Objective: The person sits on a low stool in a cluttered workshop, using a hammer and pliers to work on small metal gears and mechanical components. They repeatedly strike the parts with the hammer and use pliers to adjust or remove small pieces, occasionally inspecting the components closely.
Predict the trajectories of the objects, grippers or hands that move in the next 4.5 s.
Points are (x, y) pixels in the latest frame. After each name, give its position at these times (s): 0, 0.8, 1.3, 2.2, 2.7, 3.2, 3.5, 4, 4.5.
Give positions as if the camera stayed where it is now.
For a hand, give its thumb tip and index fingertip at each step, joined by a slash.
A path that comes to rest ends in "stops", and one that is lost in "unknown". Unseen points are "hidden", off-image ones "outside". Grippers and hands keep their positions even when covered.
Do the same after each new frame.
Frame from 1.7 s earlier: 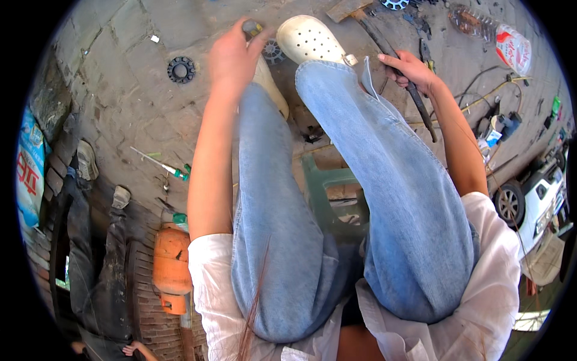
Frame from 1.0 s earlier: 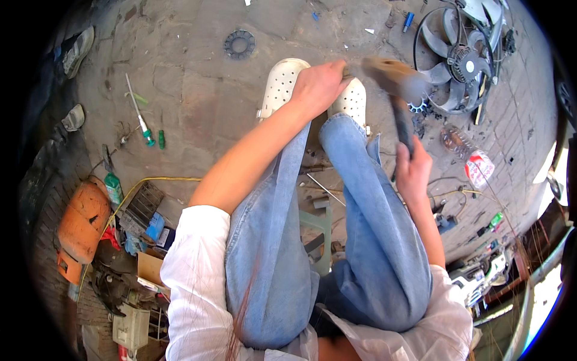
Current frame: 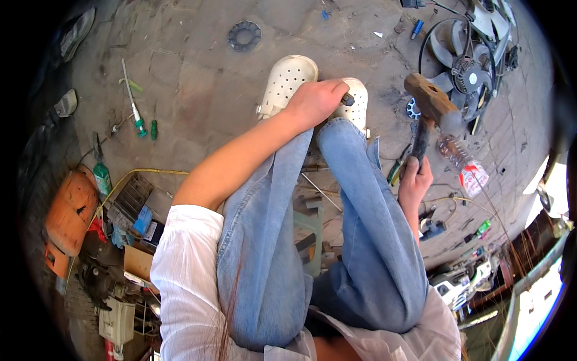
rusty hammer with dark handle: (426, 124) (389, 112) stops
yellow and black screwdriver: (346, 99) (340, 95) (378, 114) (360, 99) (354, 104) (352, 102) (362, 101) (383, 78) (386, 88)
left hand: (335, 101)/(343, 90) (321, 100)/(332, 81) (306, 100)/(308, 95) (298, 98)/(304, 93) (309, 91)/(311, 78) (303, 68)/(306, 65) (303, 68)/(305, 62) (343, 78)/(350, 65) (340, 89)/(347, 66)
right hand: (412, 157)/(406, 163) (364, 118)/(376, 100) (368, 107)/(370, 101) (348, 95)/(353, 92) (346, 102)/(352, 97) (345, 104)/(352, 95) (355, 99)/(362, 91) (383, 93)/(392, 79) (429, 128)/(432, 123)

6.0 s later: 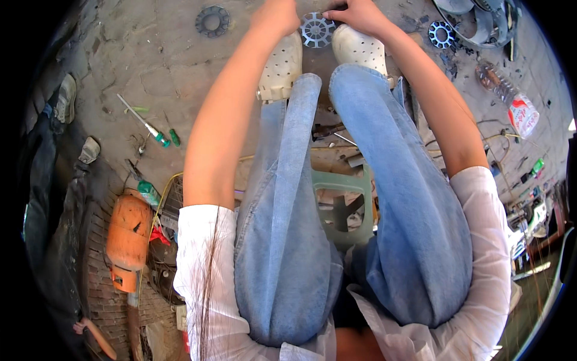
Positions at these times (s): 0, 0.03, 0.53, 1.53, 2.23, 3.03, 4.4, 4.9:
yellow and black screwdriver: hidden hidden hidden (375, 29) (357, 65) (327, 16) (316, 20) (312, 14)
left hand: (292, 20)/(289, 17) (293, 20)/(289, 17) (303, 19)/(302, 13) (302, 19)/(297, 10) (352, 91)/(358, 70) (329, 25)/(325, 4) unknown
right hand: (327, 16)/(330, 13) (326, 15)/(330, 11) (322, 16)/(324, 11) (368, 13)/(376, 9) (344, 53)/(345, 52) (332, 30)/(330, 10) (314, 33)/(319, 17) (321, 22)/(321, 10)

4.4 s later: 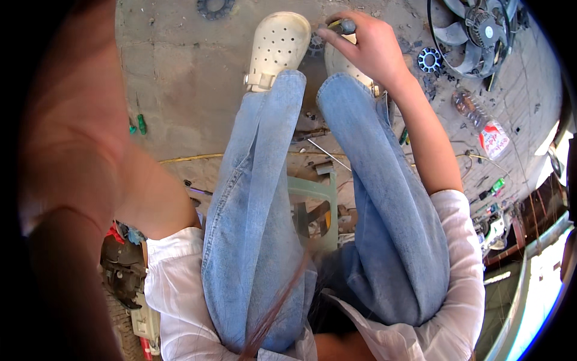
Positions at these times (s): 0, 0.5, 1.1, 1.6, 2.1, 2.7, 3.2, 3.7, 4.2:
yellow and black screwdriver: (340, 26) (343, 19) (349, 21) (347, 35) (358, 37) (361, 33) (346, 28) (350, 24) (352, 24)
right hand: (326, 38)/(335, 24) (338, 29)/(340, 18) (335, 30)/(339, 18) (334, 40)/(340, 28) (344, 41)/(348, 31) (347, 32)/(351, 24) (329, 34)/(336, 22) (332, 28)/(339, 21) (358, 39)/(363, 22)

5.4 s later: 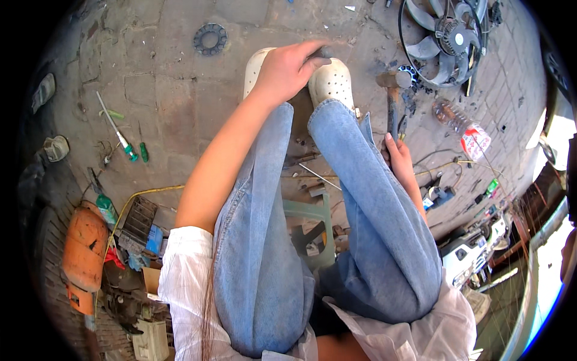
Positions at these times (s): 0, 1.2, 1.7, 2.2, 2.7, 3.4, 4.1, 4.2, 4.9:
rusty hammer with dark handle: (393, 101) (370, 83) (396, 88) (382, 97) (396, 81) stops
yellow and black screwdriver: (323, 54) (326, 55) (302, 74) (240, 53) (229, 67) (216, 69) (209, 71) stops
spoked metal rotor with shaft: (301, 71) (301, 71) (301, 71) (301, 71) (301, 71) (301, 71) (299, 53) (310, 56) (351, 85)
left hand: (322, 61)/(328, 44) (324, 68)/(327, 48) (299, 82)/(309, 62) (249, 61)/(245, 41) (237, 72)/(234, 56) (235, 77)/(229, 62) (292, 60)/(295, 46) (293, 61)/(296, 49) (327, 99)/(347, 66)
right hand: (387, 133)/(385, 149) (399, 131)/(392, 145) (399, 126)/(396, 134) (384, 126)/(396, 128) (327, 71)/(337, 61) (323, 84)/(326, 76) (483, 157)/(484, 156) (476, 146)/(478, 144) (365, 102)/(343, 62)

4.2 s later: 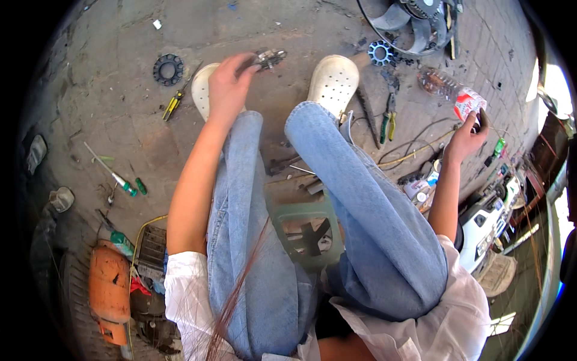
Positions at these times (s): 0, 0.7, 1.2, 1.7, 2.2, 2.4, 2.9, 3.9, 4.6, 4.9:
spoked metal rotor with shaft: (269, 60) (302, 83) (294, 75) (286, 81) (260, 81) (251, 70) (164, 67) (163, 52) (180, 40) outside
dark grey toothed ring: (168, 69) (168, 69) (168, 69) (168, 69) (168, 69) (168, 69) hidden hidden (188, 61) outside
left hand: (253, 69)/(253, 57) (283, 105)/(286, 68) (302, 113)/(279, 58) (286, 94)/(275, 61) (250, 84)/(259, 67) (244, 72)/(248, 58) (173, 67)/(155, 62) (166, 50)/(148, 63) (178, 39)/(172, 37) outside
right hand: (469, 112)/(472, 109) (323, 98)/(296, 59) (314, 87)/(306, 51) (299, 92)/(294, 65) (298, 93)/(290, 73) (297, 95)/(292, 77) (279, 358)/(262, 347) (350, 84)/(351, 79) (378, 84)/(377, 83) (390, 64)/(392, 63)

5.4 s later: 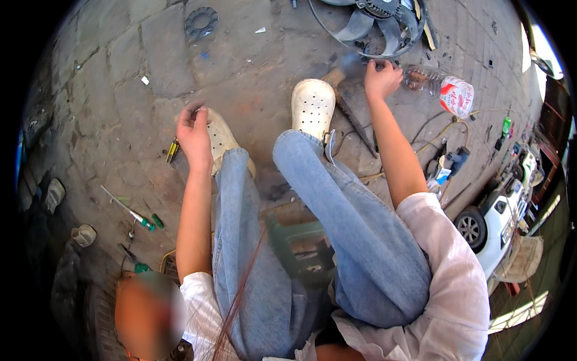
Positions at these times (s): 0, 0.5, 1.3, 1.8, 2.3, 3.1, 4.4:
small black and brass component: hidden (368, 40) (340, 313) outside outside (386, 311) outside
short green-handled screwdriver: (156, 218) (156, 218) (156, 218) (156, 218) (156, 218) (165, 225) outside
left hand: (203, 107)/(203, 100) (244, 134)/(247, 129) (299, 335)/(296, 289) outside (170, 232)/(166, 228) (158, 228)/(157, 224) outside
right hand: (372, 61)/(379, 63) (357, 44)/(371, 43) (365, 309)/(358, 309) outside outside (385, 319)/(388, 303) outside

